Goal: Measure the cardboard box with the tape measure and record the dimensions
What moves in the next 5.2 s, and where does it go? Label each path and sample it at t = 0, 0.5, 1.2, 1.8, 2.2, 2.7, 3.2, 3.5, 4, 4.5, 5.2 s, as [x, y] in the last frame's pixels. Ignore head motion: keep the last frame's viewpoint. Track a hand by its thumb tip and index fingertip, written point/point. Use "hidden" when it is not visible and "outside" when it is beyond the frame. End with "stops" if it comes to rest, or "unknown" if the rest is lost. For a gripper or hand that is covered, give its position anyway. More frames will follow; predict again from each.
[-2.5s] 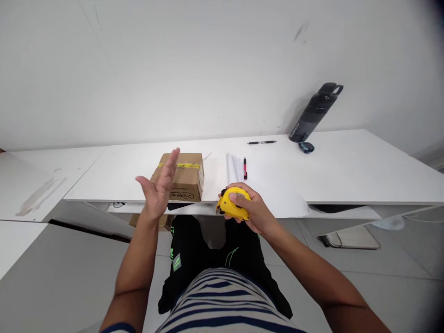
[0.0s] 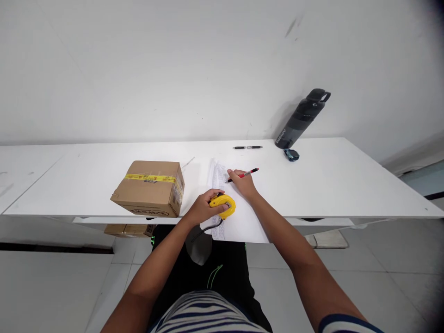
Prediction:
yellow tape measure: [223, 205] [223, 206] [223, 205] [221, 205] [221, 205] [223, 209] [207, 219] [190, 239] [219, 188] [191, 180] [183, 205]
red pen: [242, 175] [240, 176] [242, 176] [240, 176] [241, 176] [239, 180] [218, 186] stops
left hand: [228, 207]/[225, 194] [228, 207]/[225, 194] [228, 207]/[224, 194] [227, 206]/[223, 193] [227, 206]/[224, 194] [227, 210]/[224, 196] [214, 235]/[209, 207] [182, 252]/[179, 214] [90, 173]/[95, 177] [131, 179]/[134, 179] [124, 172]/[128, 181]
right hand: [229, 170]/[231, 180] [229, 173]/[235, 182] [230, 173]/[235, 183] [229, 173]/[232, 183] [230, 172]/[232, 183] [231, 170]/[227, 171] [226, 212]/[196, 203] [191, 267]/[184, 221] [220, 185]/[221, 175] [179, 180]/[194, 185] [172, 221]/[185, 193]

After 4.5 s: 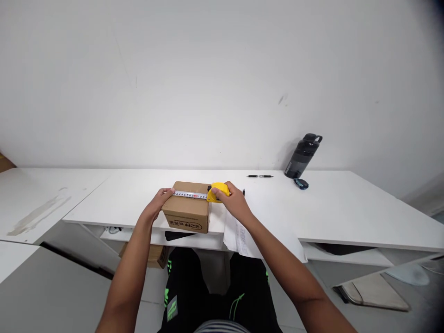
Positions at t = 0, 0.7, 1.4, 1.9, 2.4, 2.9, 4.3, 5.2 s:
yellow tape measure: [219, 192] [215, 209] [196, 200] [194, 200] [191, 203] [208, 203] [195, 183] [189, 188]
small cardboard box with yellow tape: [187, 206] [187, 206] [187, 206] [187, 206] [187, 206] [187, 206] [204, 210] [204, 213]
left hand: [175, 189]/[173, 191] [174, 182]/[172, 190] [204, 170]/[198, 177] [203, 174]/[198, 178] [201, 176]/[202, 176] [198, 167]/[200, 170] [202, 214]/[181, 189] [197, 215]/[181, 194]
right hand: [212, 190]/[222, 196] [210, 216]/[217, 200] [185, 207]/[193, 190] [184, 205]/[190, 188] [181, 207]/[187, 191] [203, 216]/[211, 198] [190, 189]/[190, 176] [186, 195]/[185, 169]

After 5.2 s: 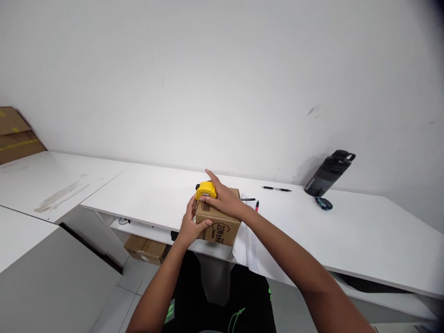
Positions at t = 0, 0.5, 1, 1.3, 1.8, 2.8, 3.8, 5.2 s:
yellow tape measure: [205, 191] [207, 191] [213, 191] [216, 192] [217, 195] [231, 195] [262, 202] [265, 245]
small cardboard box with yellow tape: [218, 218] [220, 219] [222, 220] [224, 218] [224, 218] [224, 218] [225, 212] [212, 197]
left hand: [210, 220]/[194, 195] [210, 217]/[196, 192] [206, 216]/[202, 197] [195, 198]/[202, 190] [206, 195]/[207, 194] [210, 193]/[204, 186] [212, 193]/[210, 186] [274, 252]/[267, 241]
right hand: [202, 198]/[204, 171] [203, 197]/[212, 166] [210, 196]/[204, 187] [213, 196]/[207, 185] [215, 197]/[208, 187] [231, 197]/[224, 187] [262, 207]/[261, 192] [265, 208]/[256, 202]

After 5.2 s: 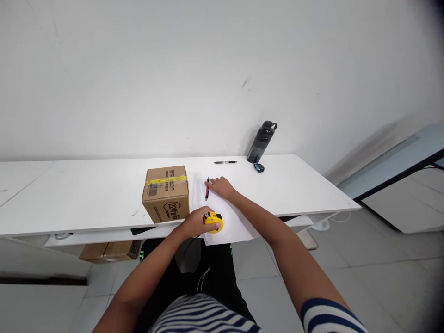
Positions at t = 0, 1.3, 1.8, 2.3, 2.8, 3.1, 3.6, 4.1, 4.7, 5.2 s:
yellow tape measure: [213, 221] [199, 221] [199, 221] [200, 221] [199, 221] [199, 221] [199, 221] [202, 230] [187, 215] [196, 190]
red pen: [207, 189] [212, 191] [212, 191] [213, 192] [212, 191] [213, 191] [213, 191] [203, 196] [184, 198] [184, 198]
left hand: [219, 226]/[215, 216] [204, 224]/[201, 216] [204, 224]/[201, 216] [204, 224]/[201, 216] [203, 224]/[200, 217] [203, 224]/[200, 217] [203, 224]/[200, 217] [209, 237]/[204, 226] [169, 212]/[167, 207] [141, 175]/[137, 182]
right hand: [214, 187]/[206, 183] [201, 190]/[206, 198] [203, 189]/[205, 198] [203, 189]/[206, 198] [202, 189]/[207, 198] [203, 190]/[207, 198] [204, 189]/[206, 198] [209, 194]/[209, 185] [182, 226]/[186, 207] [195, 202]/[203, 178]

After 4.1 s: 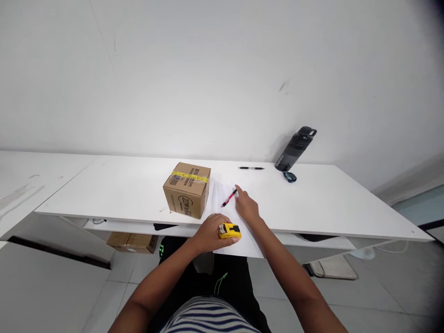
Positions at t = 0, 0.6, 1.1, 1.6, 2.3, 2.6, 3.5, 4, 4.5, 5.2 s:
yellow tape measure: [230, 231] [221, 214] [230, 190] [216, 178] [181, 207] [178, 192] [233, 201] [169, 181] [173, 189] [220, 196]
small cardboard box with yellow tape: [187, 190] [187, 190] [187, 190] [187, 190] [187, 190] [187, 190] [180, 190] [185, 209] [185, 207] [186, 205]
left hand: [237, 239]/[231, 227] [205, 209]/[199, 204] [177, 170]/[171, 177] [176, 170]/[172, 179] [198, 154]/[194, 161] [202, 166]/[195, 171] [176, 176]/[177, 167] [170, 193]/[172, 184] unknown
right hand: [235, 195]/[234, 186] [214, 224]/[219, 206] [229, 202]/[237, 179] [219, 186]/[218, 167] [175, 212]/[174, 198] [171, 197]/[179, 181] [229, 207]/[250, 191] [170, 184]/[168, 166] [178, 195]/[167, 183] [221, 205]/[216, 182]

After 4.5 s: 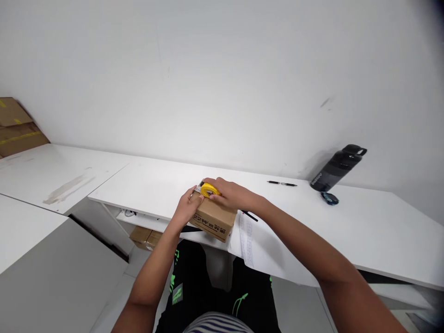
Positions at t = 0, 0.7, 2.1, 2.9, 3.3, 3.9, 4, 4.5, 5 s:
yellow tape measure: [209, 190] [254, 203] [258, 244] [273, 227] stops
red pen: [258, 202] [258, 202] [258, 202] [278, 193] [274, 201] stops
small cardboard box with yellow tape: [214, 210] [216, 208] [210, 195] stops
right hand: [213, 196]/[203, 184] [256, 212]/[251, 189] [271, 250]/[257, 229] [265, 190]/[258, 192] [259, 195]/[258, 202] stops

